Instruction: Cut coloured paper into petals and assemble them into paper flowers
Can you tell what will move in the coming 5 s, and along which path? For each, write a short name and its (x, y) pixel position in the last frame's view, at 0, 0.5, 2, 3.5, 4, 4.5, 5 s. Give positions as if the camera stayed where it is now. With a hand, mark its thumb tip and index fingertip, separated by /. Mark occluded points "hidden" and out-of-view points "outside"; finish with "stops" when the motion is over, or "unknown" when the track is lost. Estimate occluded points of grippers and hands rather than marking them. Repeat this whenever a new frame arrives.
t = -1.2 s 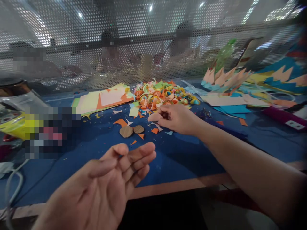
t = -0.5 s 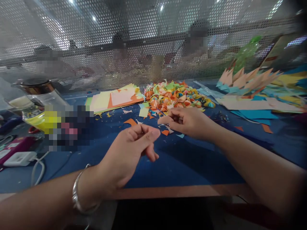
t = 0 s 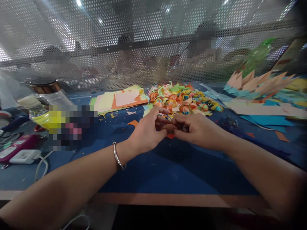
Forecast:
left hand: (173, 131)/(168, 116) (167, 138)/(163, 123) (164, 125)/(161, 123) (178, 131)/(169, 129) (173, 129)/(168, 131) (168, 132)/(168, 136) (173, 130)/(167, 133)
right hand: (172, 132)/(179, 134) (169, 129)/(175, 131) (169, 130)/(168, 131) (169, 128)/(172, 132) (167, 127)/(171, 130) stops

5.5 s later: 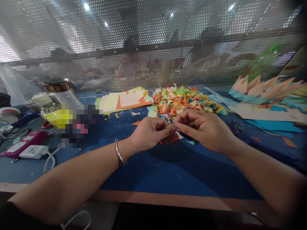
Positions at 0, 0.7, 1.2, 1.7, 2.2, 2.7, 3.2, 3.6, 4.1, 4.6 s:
peach paper petal: (174, 126) (173, 121) (173, 122) (173, 122) (171, 119) (170, 119) (169, 119) (167, 122) (163, 123) (169, 123)
orange paper petal: (175, 137) (175, 137) (175, 137) (175, 137) (175, 137) (175, 137) (175, 137) (175, 137) (174, 137) (170, 125)
left hand: (178, 129)/(174, 136) (176, 121)/(170, 127) (176, 120)/(172, 128) (175, 124)/(171, 129) (174, 118)/(169, 121) (173, 119)/(170, 123) (175, 120)/(169, 123) (167, 123)/(165, 124) (169, 119)/(162, 122) (172, 121)/(170, 127)
right hand: (173, 125)/(178, 128) (173, 123)/(178, 126) (173, 124)/(176, 128) (173, 122)/(178, 129) (172, 126)/(177, 131) (171, 130)/(176, 132) (172, 128)/(174, 130) (173, 126)/(177, 129) (173, 138)/(179, 140) (175, 126)/(177, 129)

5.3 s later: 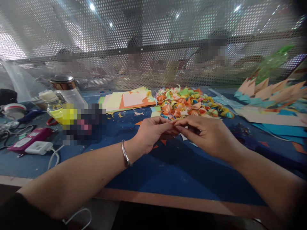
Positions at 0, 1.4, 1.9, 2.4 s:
left hand: (176, 123)/(171, 126) (179, 125)/(167, 118) (185, 127)/(178, 123) (178, 128)/(175, 123)
right hand: (178, 127)/(174, 130) (177, 126)/(177, 129) (181, 120)/(184, 129) (175, 126)/(183, 130)

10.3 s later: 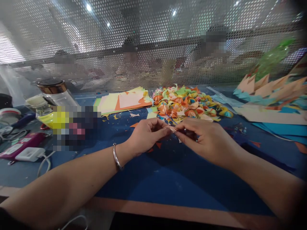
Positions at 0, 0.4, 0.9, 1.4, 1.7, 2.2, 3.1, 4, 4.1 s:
left hand: (180, 132)/(168, 132) (178, 135)/(168, 132) (176, 128)/(168, 126) (174, 129)/(168, 127) (173, 131)/(166, 127) (166, 132)/(163, 128) (168, 126)/(168, 126) (168, 132)/(167, 123) (170, 131)/(167, 130)
right hand: (176, 133)/(177, 138) (174, 131)/(177, 138) (175, 131)/(180, 138) (175, 132)/(176, 136) (174, 133)/(173, 136) (171, 136)/(169, 136) (174, 132)/(175, 135) stops

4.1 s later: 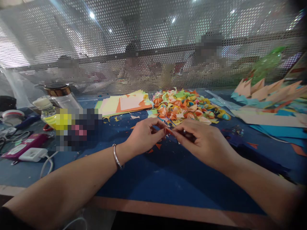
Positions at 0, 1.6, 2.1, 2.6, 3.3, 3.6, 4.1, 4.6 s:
peach paper petal: (168, 130) (172, 129) (172, 133) (174, 138) (174, 140) (175, 141) stops
orange paper petal: (168, 132) (171, 134) (172, 139) (175, 144) (175, 146) stops
dark blue hot glue gun: (256, 157) (253, 150) (245, 156) (234, 166) (223, 167) (222, 167) (223, 168) (227, 167)
left hand: (169, 133)/(166, 131) (172, 130)/(164, 129) (175, 135)/(165, 133) (179, 138)/(168, 138) (183, 141)/(169, 140) (181, 143)/(170, 140) (178, 142)/(171, 141) (178, 143)/(172, 142)
right hand: (173, 133)/(175, 138) (234, 143)/(246, 145) unknown

